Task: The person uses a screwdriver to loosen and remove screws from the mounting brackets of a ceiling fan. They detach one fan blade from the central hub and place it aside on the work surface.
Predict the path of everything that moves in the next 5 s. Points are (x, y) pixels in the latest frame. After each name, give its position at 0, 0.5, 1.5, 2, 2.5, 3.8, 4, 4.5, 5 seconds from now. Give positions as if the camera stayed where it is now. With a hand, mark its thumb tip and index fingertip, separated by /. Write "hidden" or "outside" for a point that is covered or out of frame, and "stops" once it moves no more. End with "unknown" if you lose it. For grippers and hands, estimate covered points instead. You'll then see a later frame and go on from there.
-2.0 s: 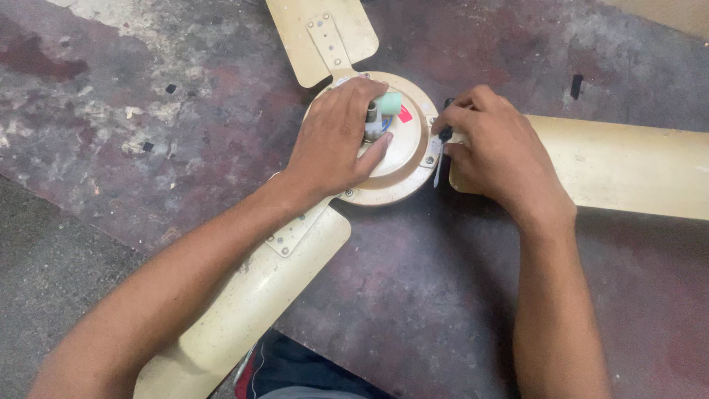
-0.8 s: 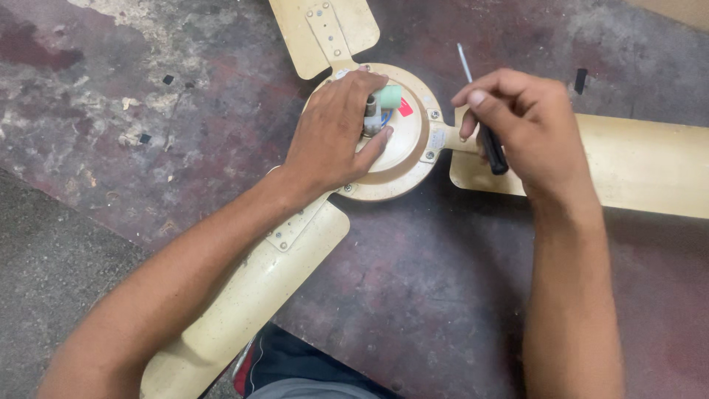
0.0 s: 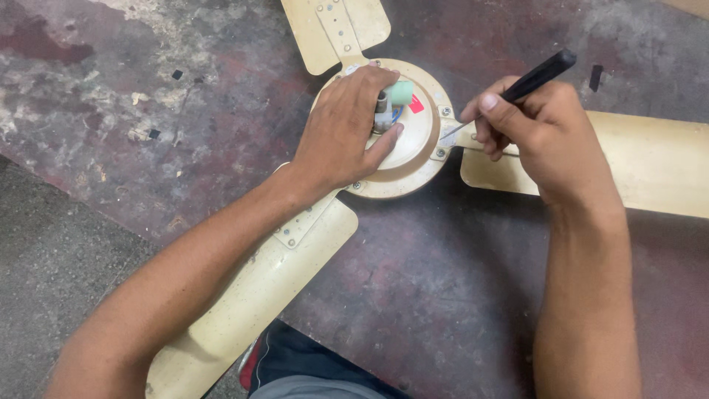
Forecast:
black-handled screwdriver: (513, 93) (505, 101) hidden hidden hidden (513, 97) (525, 102) (492, 104) (487, 103)

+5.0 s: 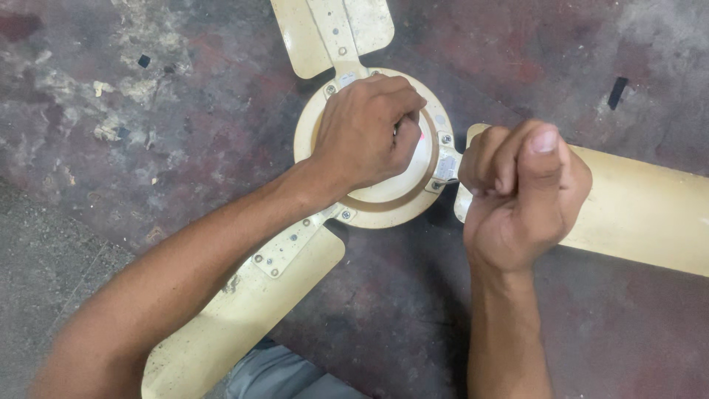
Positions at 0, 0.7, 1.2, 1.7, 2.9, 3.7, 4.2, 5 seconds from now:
black-handled screwdriver: (456, 181) (479, 191) (507, 182) (485, 179) (510, 156) (512, 161) (521, 121) (492, 134)
left hand: (406, 117)/(414, 113) (405, 118)/(411, 118) (486, 146)/(498, 119) (477, 182)/(494, 135) (391, 140)/(416, 125) (413, 161)/(445, 144) (495, 95)/(543, 57) (477, 130)/(467, 133)
right hand: (555, 148)/(503, 203) (564, 128)/(508, 166) (547, 140)/(502, 175) (502, 154)/(488, 156) (552, 162)/(563, 166) (547, 158)/(539, 153) (550, 157)/(521, 137) (614, 69)/(544, 145)

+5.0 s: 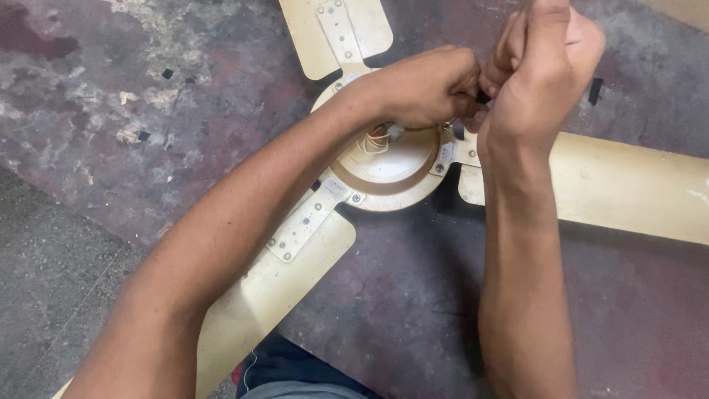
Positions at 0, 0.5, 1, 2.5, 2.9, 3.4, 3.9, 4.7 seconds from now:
black-handled screwdriver: (483, 96) (470, 110) (468, 114) (507, 67) (502, 64) (495, 72) (503, 68) (492, 69)
left hand: (469, 106)/(460, 112) (481, 135)/(483, 126) (485, 123)/(494, 112) (500, 96)/(484, 99) (503, 95)/(499, 95) (485, 104)/(489, 101) (484, 100)/(474, 101) (469, 101)/(465, 93)
right hand: outside/(529, 87) (560, 22)/(548, 112) (548, 8)/(524, 88) (544, 11)/(537, 48) (547, 46)/(564, 69) (560, 52)/(559, 64) (572, 44)/(552, 49) (544, 52)/(554, 56)

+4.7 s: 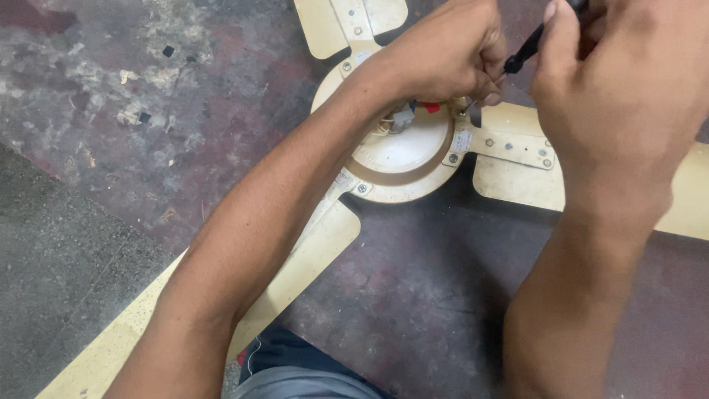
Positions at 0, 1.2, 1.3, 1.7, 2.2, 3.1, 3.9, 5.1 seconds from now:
left hand: (488, 96)/(484, 88) (487, 102)/(478, 91) (487, 102)/(477, 90) (490, 101)/(481, 94) (489, 103)/(474, 93) (487, 102)/(473, 94) (484, 103)/(473, 98) (520, 86)/(509, 91)
right hand: (579, 45)/(591, 49) (582, 59)/(580, 31) (583, 54)/(597, 42) (620, 36)/(605, 34) (583, 49)/(581, 51) (618, 45)/(604, 35) (593, 33)/(584, 49) (554, 39)/(573, 32)

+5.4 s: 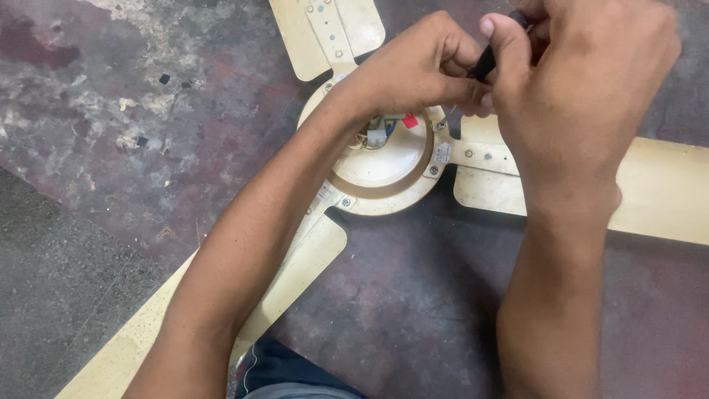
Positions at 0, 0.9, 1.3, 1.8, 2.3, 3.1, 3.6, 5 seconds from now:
black-handled screwdriver: (481, 69) (493, 72) (497, 79) (492, 72) (496, 75) (503, 81) (494, 73) (497, 58)
left hand: (494, 101)/(489, 102) (499, 96)/(497, 102) (503, 110)/(496, 102) (498, 95)/(503, 92) (504, 105)/(492, 98) (498, 103)/(486, 92) (501, 96)/(480, 69) (500, 82)/(504, 78)
right hand: (513, 44)/(529, 48) (522, 51)/(532, 47) (528, 53)/(533, 52) (546, 62)/(524, 50) (554, 64)/(536, 51) (540, 53)/(554, 53) (548, 54)/(553, 58) (539, 55)/(545, 40)

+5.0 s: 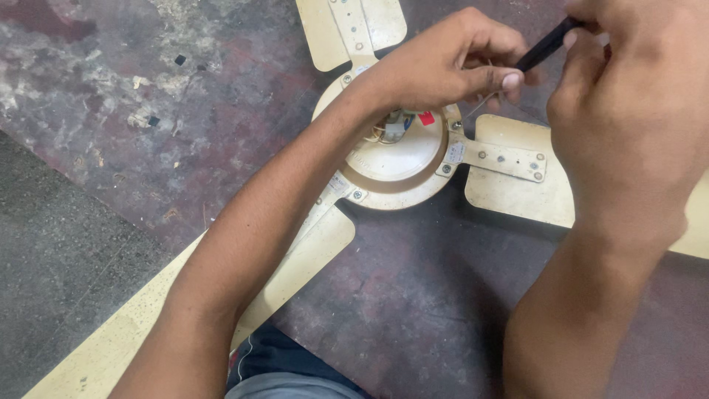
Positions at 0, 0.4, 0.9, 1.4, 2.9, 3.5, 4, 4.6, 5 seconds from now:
black-handled screwdriver: (524, 64) (509, 71) (511, 72) (511, 70) (511, 75) (521, 70) (507, 72) (517, 68) (512, 72)
left hand: (523, 89)/(526, 85) (520, 104)/(491, 74) (529, 100)/(529, 79) (518, 98)/(502, 87) (513, 108)/(482, 75) (520, 93)/(511, 90) (516, 99)/(485, 70) (517, 90)/(512, 87) (515, 100)/(496, 93)
right hand: (569, 63)/(578, 48) (556, 69)/(563, 46) (560, 60)/(559, 44) (561, 66)/(551, 42) (568, 59)/(575, 49) (583, 70)/(560, 48) (558, 63)/(569, 43) (587, 73)/(572, 48) (564, 74)/(562, 53)

